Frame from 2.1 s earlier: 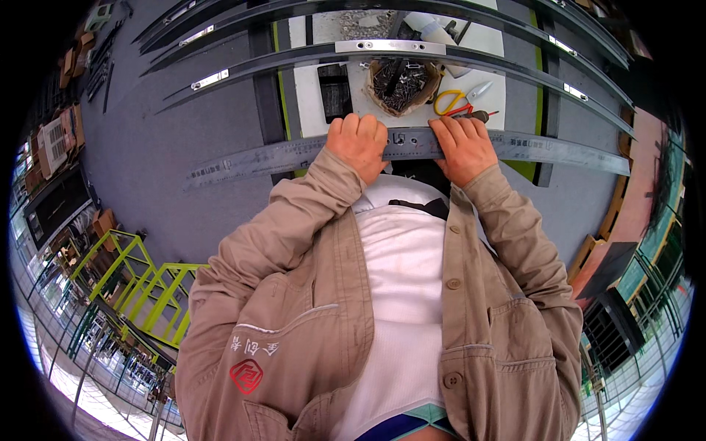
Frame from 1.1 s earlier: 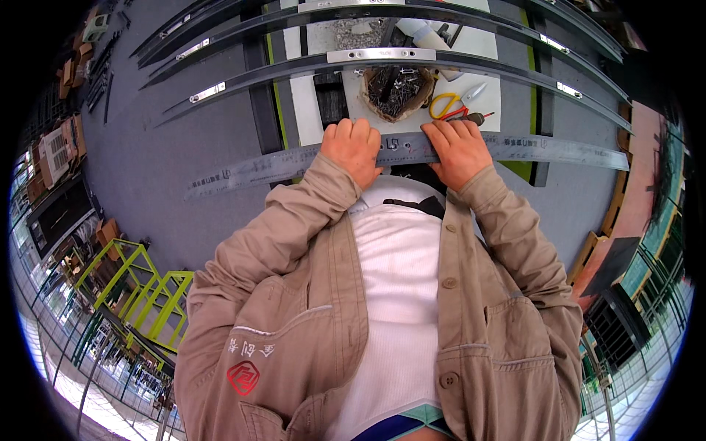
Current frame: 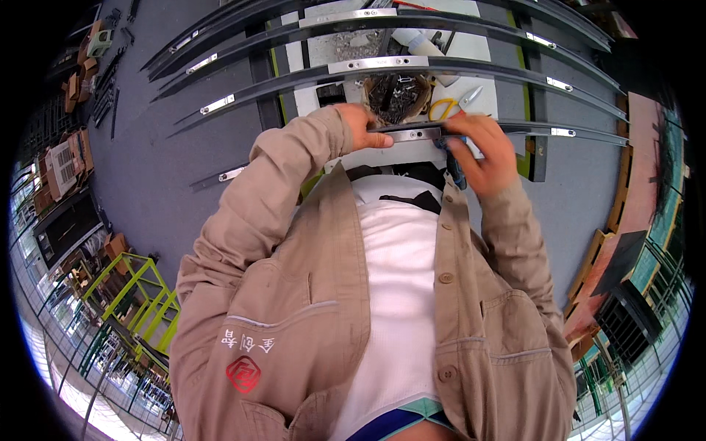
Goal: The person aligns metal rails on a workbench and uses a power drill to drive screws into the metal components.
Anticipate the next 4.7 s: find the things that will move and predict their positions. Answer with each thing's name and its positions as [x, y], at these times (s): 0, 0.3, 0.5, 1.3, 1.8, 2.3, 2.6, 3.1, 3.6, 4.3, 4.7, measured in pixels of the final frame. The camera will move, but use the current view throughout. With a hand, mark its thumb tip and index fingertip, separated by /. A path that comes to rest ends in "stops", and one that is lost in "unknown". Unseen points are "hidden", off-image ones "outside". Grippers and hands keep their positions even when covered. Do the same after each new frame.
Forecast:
long dark metal rail with silver plates: [408, 133] [411, 132] [393, 135] [393, 135] [393, 135] [412, 127] stops
blue cordless drill: [453, 163] [454, 149] [451, 146] [486, 252] [473, 247] [491, 200] [482, 188] [475, 189] [468, 191] [469, 187] [469, 184]
small screw: hidden hidden hidden [402, 179] [400, 167] [427, 134] [415, 126] [418, 129] [415, 130] stops
left hand: [391, 147]/[366, 129] [387, 141]/[371, 114] [347, 98]/[350, 94] [390, 165]/[396, 173] [398, 150]/[399, 164] [394, 134]/[381, 120] [404, 149]/[376, 135] [403, 149]/[376, 141] stops
right hand: [450, 144]/[449, 122] [452, 162]/[468, 148] [443, 153]/[470, 137] [475, 274]/[476, 235] [474, 265]/[469, 220] [495, 231]/[492, 183] [485, 219]/[481, 169] [482, 219]/[478, 172] [476, 216]/[476, 174] unknown

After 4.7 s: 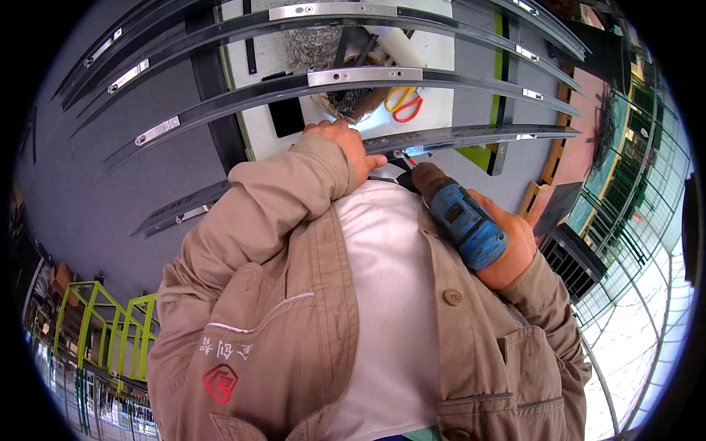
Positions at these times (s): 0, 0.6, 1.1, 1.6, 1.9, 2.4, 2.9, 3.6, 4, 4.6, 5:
long dark metal rail with silver plates: [395, 142] [393, 142] [393, 142] [376, 143] [376, 143] [376, 143] [376, 143] [376, 143] [376, 143] [376, 143] [358, 140]
blue cordless drill: [461, 218] [459, 213] [461, 202] [475, 224] [433, 259] [435, 252] [460, 260] [458, 246] [443, 250] [437, 213] [431, 207]
small screw: hidden hidden hidden hidden hidden [335, 184] [347, 167] [365, 160] [367, 176] [360, 154] [338, 184]
left hand: [382, 160]/[345, 148] [382, 160]/[345, 148] [383, 158]/[345, 143] [355, 139]/[343, 120] [327, 196]/[328, 189] [320, 180]/[330, 161] [339, 159]/[351, 139] [349, 152]/[362, 144] [356, 168]/[373, 169] [357, 159]/[373, 156] [339, 151]/[338, 141]
right hand: [463, 236]/[463, 194] [461, 232]/[461, 191] [464, 225]/[461, 184] [477, 251]/[475, 208] [442, 278]/[433, 235] [442, 270]/[429, 229] [464, 275]/[455, 234] [460, 264]/[458, 222] [455, 264]/[443, 226] [453, 243]/[433, 192] [447, 232]/[426, 186]

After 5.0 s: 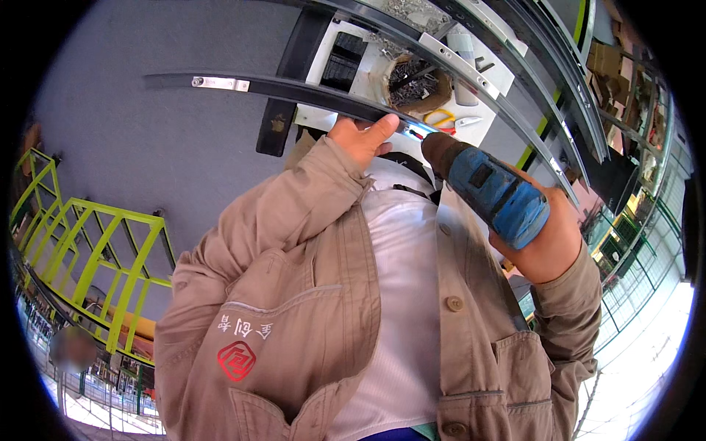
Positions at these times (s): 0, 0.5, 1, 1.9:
long dark metal rail with silver plates: [406, 123] [412, 126] [413, 128] [418, 138]
blue cordless drill: [489, 191] [476, 203] [472, 208] [482, 238]
left hand: [392, 118]/[388, 113] [393, 124]/[389, 116] [394, 127]/[388, 118] [381, 137]/[372, 145]
right hand: [495, 221]/[491, 170] [481, 222]/[480, 172] [482, 232]/[476, 180] [490, 263]/[496, 206]

